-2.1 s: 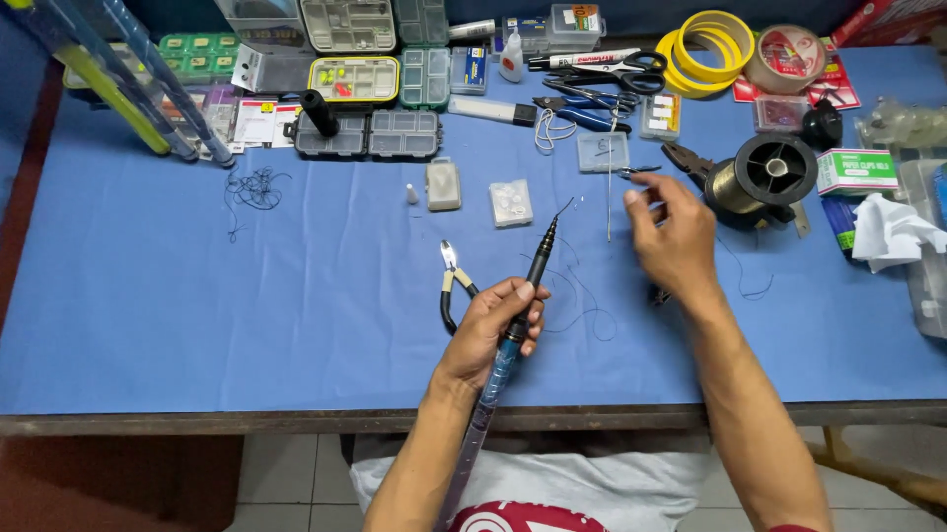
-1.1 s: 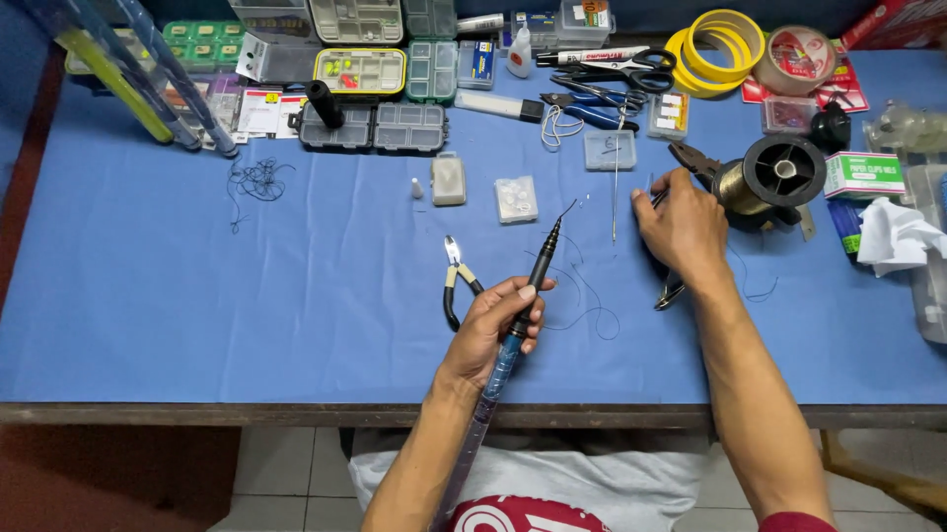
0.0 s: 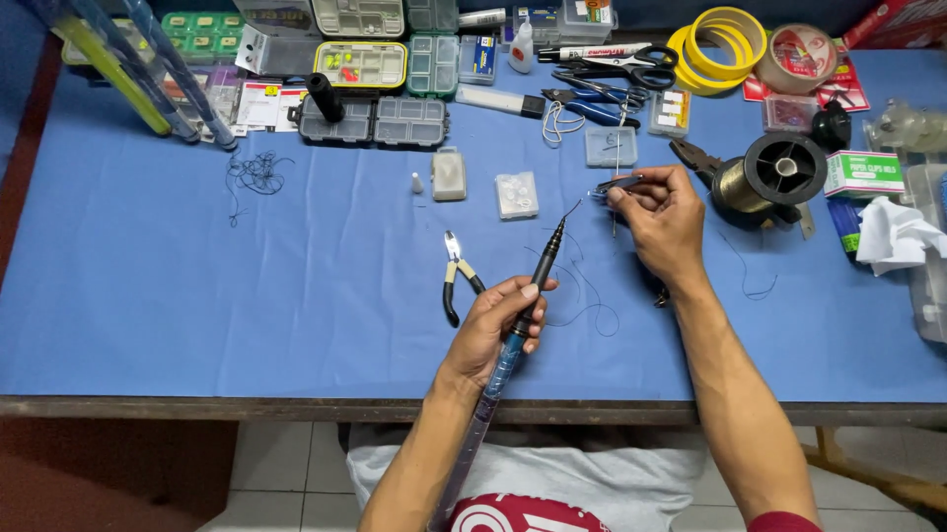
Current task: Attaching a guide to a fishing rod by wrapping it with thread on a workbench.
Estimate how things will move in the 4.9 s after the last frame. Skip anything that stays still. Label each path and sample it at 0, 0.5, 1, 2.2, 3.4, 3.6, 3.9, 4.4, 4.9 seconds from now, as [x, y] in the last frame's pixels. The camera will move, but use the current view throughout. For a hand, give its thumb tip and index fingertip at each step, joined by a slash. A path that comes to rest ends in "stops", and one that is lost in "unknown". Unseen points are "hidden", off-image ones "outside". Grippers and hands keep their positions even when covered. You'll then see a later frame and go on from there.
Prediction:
silver nail clipper: [618, 185] [620, 186] [614, 185] [607, 189] [552, 198] [552, 198] [552, 199] [567, 198] [638, 251]
left hand: [534, 289]/[553, 284] [534, 290]/[553, 285] [535, 289]/[554, 286] [540, 289]/[557, 286] [550, 304]/[569, 302] [550, 304]/[566, 301] [555, 311]/[564, 297] [549, 308]/[559, 297] [551, 318]/[550, 285]
right hand: [613, 192]/[636, 173] [616, 193]/[641, 172] [609, 191]/[632, 171] [603, 194]/[621, 178] [545, 207]/[563, 191] [546, 206]/[564, 191] [545, 206]/[563, 191] [562, 207]/[580, 191] [635, 262]/[667, 250]

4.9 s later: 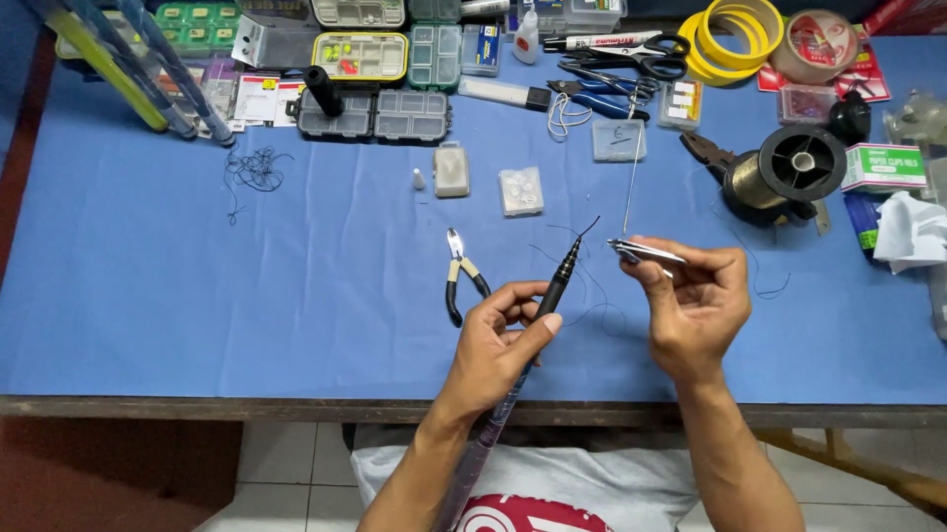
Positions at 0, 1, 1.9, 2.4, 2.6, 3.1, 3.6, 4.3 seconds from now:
silver nail clipper: [647, 253] [614, 306] [628, 312] [615, 314] [616, 315] [614, 314] stops
left hand: [555, 321]/[554, 286] [561, 328]/[553, 282] [554, 328]/[556, 284] [559, 334]/[561, 291] [563, 336]/[560, 291] [561, 332]/[561, 290] [560, 332]/[554, 295] [560, 329]/[566, 304]
right hand: [643, 264]/[677, 251] [606, 326]/[648, 313] [627, 331]/[676, 323] [610, 336]/[657, 325] [610, 340]/[654, 327] [606, 338]/[651, 327] [602, 333]/[644, 320] [602, 333]/[643, 320]

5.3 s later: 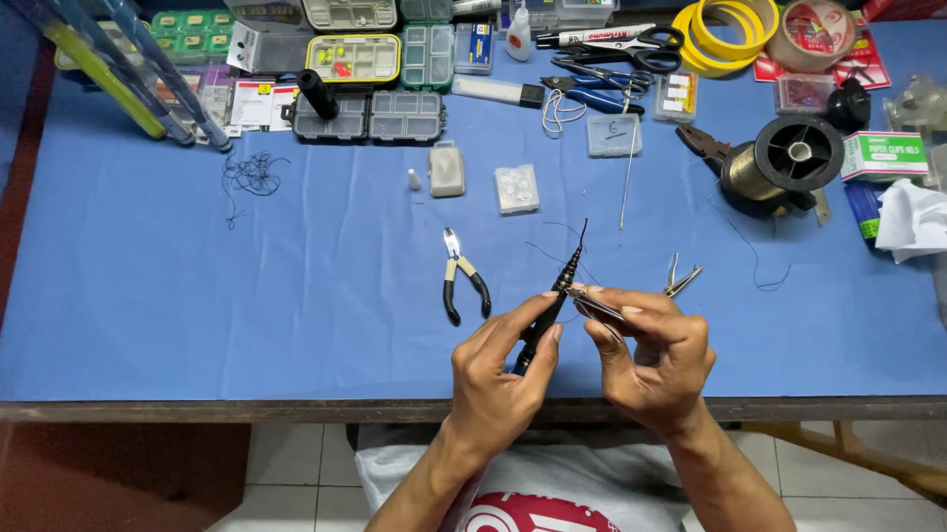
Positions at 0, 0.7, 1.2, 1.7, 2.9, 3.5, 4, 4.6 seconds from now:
silver nail clipper: [602, 306] [603, 307] [607, 309] [599, 319] [617, 307] stops
right hand: [593, 331]/[636, 317] [595, 331]/[636, 317] [597, 334]/[640, 315] [586, 336]/[626, 322] [607, 335]/[649, 313] [617, 340]/[658, 324] [611, 337]/[649, 318] [610, 333]/[649, 317]

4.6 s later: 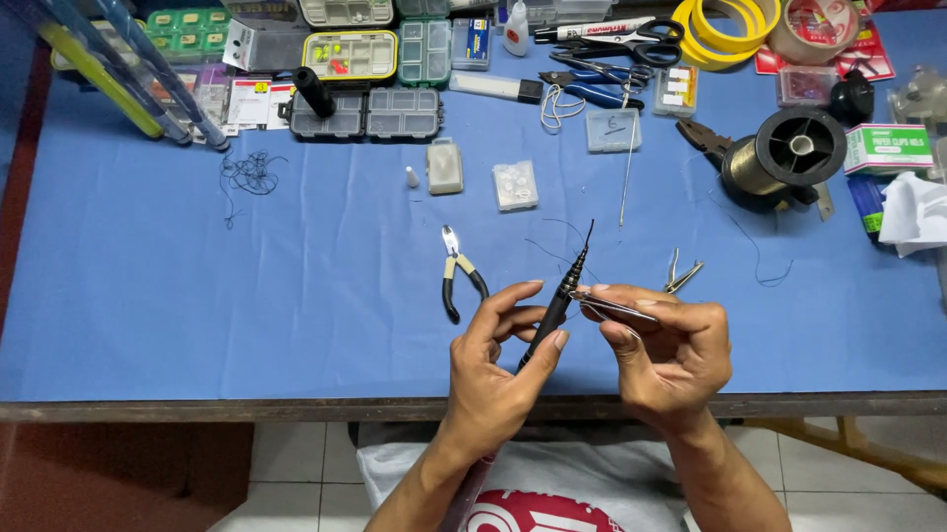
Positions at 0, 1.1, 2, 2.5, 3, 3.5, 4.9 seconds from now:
blue telescopic fishing rod: [515, 380] [514, 381] [514, 378] [521, 386] [524, 394] [482, 405] [437, 347]
silver nail clipper: [614, 309] [611, 316] [657, 291] [673, 208] [660, 201] stops
left hand: [561, 337]/[541, 285] [562, 336]/[540, 285] [560, 327]/[542, 281] [556, 314]/[565, 285] [568, 315]/[588, 311] [517, 320]/[537, 314] [743, 326]/[738, 327]
right hand: [610, 331]/[649, 314] [600, 343]/[646, 320] [647, 312]/[688, 283] [663, 216]/[672, 211] [647, 230]/[622, 243] [660, 321]/[634, 312] [549, 353]/[518, 347]

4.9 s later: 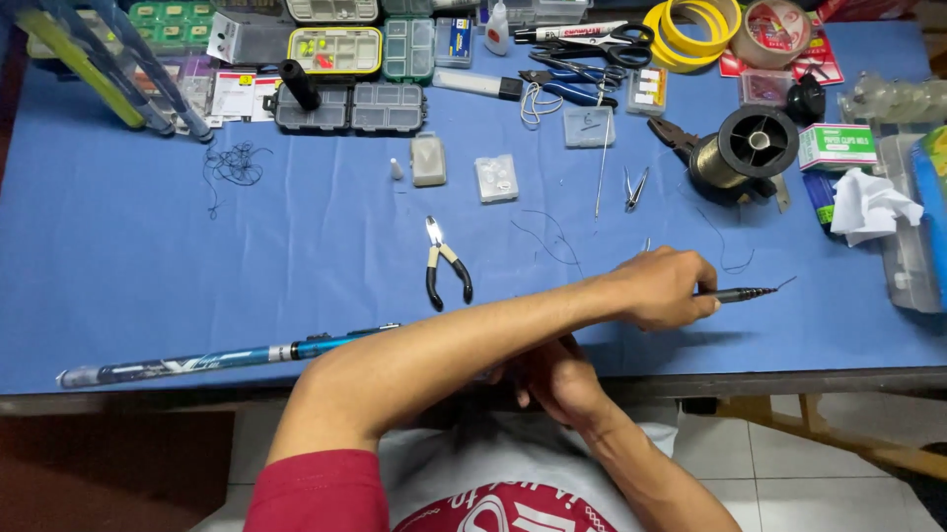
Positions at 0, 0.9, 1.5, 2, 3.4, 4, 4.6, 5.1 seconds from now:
blue telescopic fishing rod: [422, 330] [386, 289] [389, 293] stops
long black thread: [234, 166] [234, 166] [234, 166] [234, 166] [252, 155] [218, 189] [371, 263] [456, 281]
left hand: [708, 302]/[704, 305] [632, 273]/[627, 264] [640, 268]/[635, 258] [647, 275]/[640, 254] [252, 152]/[238, 155] [204, 166]/[201, 176] [358, 259]/[352, 270] [292, 271]/[291, 277]
right hand: [530, 334]/[500, 331] [497, 356]/[478, 360] [505, 356]/[489, 358] [509, 356]/[492, 356] [502, 350]/[487, 355] [492, 319]/[479, 317] [413, 269]/[412, 276] [638, 283]/[628, 303]

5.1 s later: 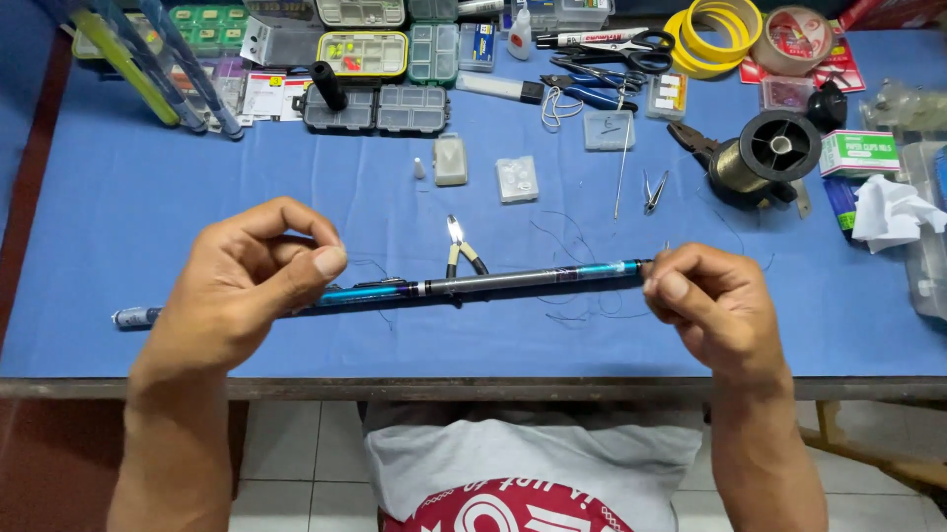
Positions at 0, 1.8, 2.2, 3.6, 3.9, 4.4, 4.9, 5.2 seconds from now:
long black thread: [496, 266] hidden [443, 326] [477, 321] [472, 320] [464, 330] [410, 326] [410, 326]

